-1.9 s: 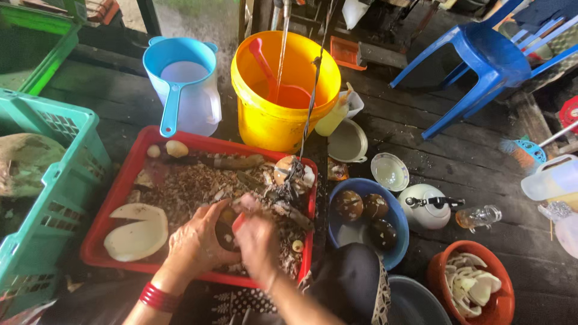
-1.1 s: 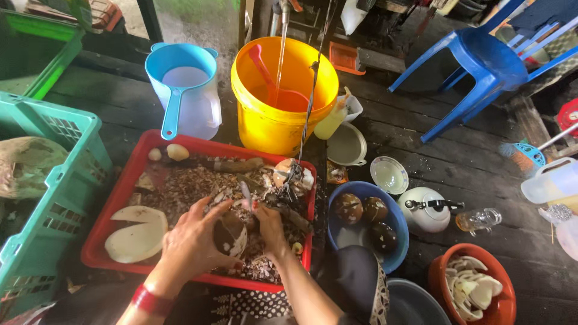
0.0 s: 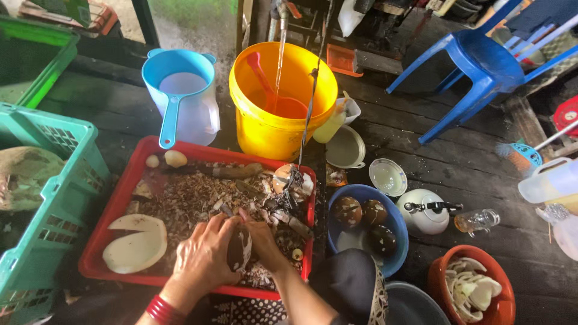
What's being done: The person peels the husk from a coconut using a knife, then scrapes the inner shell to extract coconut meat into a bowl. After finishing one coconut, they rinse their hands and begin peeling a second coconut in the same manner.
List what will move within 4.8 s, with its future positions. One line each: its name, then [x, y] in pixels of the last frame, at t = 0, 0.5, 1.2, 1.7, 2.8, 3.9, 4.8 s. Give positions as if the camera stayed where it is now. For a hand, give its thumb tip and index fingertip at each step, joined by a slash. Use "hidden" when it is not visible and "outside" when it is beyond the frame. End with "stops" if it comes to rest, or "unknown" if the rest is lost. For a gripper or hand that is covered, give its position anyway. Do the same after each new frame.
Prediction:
round shelled coconut with brown skin: [232, 246] [229, 238] [230, 241] [221, 241] [230, 240] [236, 244] [227, 236]
small orange-handled peeling knife: [231, 214] [237, 202] [238, 215] [229, 242] [239, 205] [242, 212] [241, 216]
left hand: [234, 277]/[237, 216] [235, 266]/[228, 211] [238, 270]/[234, 217] [237, 248]/[229, 208] [234, 268]/[223, 212] [234, 270]/[237, 213] [243, 262]/[226, 216]
right hand: [240, 216]/[235, 220] [240, 212]/[231, 209] [242, 220]/[236, 217] [240, 219]/[234, 224] [244, 218]/[232, 214] [245, 211]/[233, 217] [253, 211]/[240, 209]

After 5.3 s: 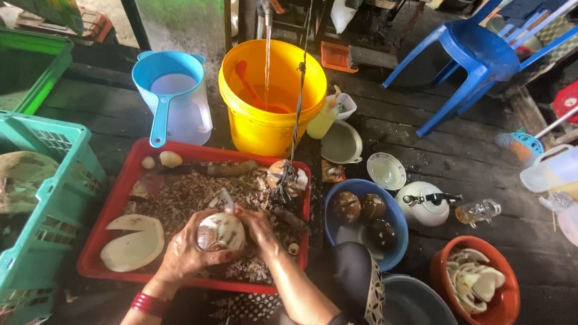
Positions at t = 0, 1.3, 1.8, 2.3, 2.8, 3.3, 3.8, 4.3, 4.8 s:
round shelled coconut with brown skin: [220, 235] [221, 231] [226, 239] [228, 246] [211, 244] [216, 241] [217, 236] [223, 246] [222, 246]
small orange-handled peeling knife: [229, 202] [200, 243] [231, 210] [239, 210] [214, 244] [224, 214] [225, 216] [236, 210] [231, 207]
left hand: [234, 255]/[215, 209] [234, 254]/[227, 206] [233, 260]/[229, 209] [233, 260]/[232, 218] [229, 256]/[218, 201] [230, 263]/[217, 212] [231, 259]/[208, 208] [239, 258]/[217, 216] [234, 264]/[225, 215]
right hand: [242, 207]/[226, 213] [228, 230]/[232, 215] [230, 218]/[225, 217] [249, 214]/[240, 221] [231, 229]/[228, 220] [231, 220]/[228, 213] [233, 217]/[227, 217] [244, 217]/[234, 217] [232, 219]/[224, 225]

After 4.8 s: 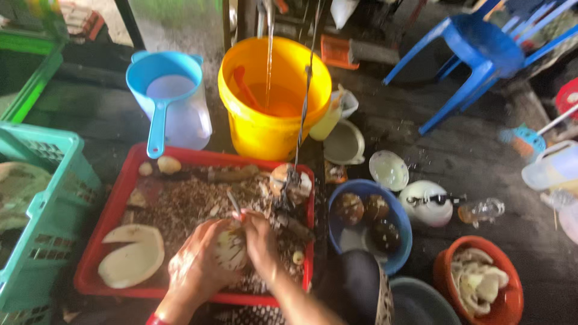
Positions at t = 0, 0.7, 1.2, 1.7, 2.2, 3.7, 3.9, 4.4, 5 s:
small orange-handled peeling knife: [237, 208] [243, 230] [236, 226] [250, 211] [252, 209] [214, 235] [235, 210] [245, 195] [221, 237]
left hand: [240, 266]/[230, 216] [240, 254]/[220, 207] [243, 256]/[224, 219] [238, 267]/[235, 224] [235, 280]/[220, 227] [239, 257]/[226, 217] [243, 266]/[225, 216] [236, 266]/[232, 212] [239, 257]/[230, 210]
right hand: [238, 220]/[230, 226] [242, 229]/[236, 221] [237, 228]/[229, 215] [255, 210]/[251, 209] [254, 215]/[244, 213] [239, 224]/[233, 221] [239, 214]/[229, 217] [247, 209]/[239, 206] [234, 225]/[228, 221]

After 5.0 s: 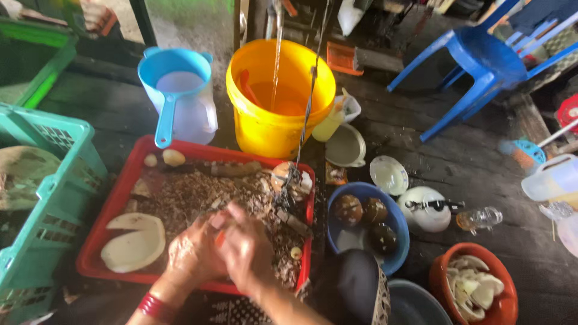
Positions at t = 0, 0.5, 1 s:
small orange-handled peeling knife: [220, 237] [232, 205] [226, 243]
left hand: [237, 257]/[230, 210] [231, 267]/[232, 216] [239, 253]/[228, 215]

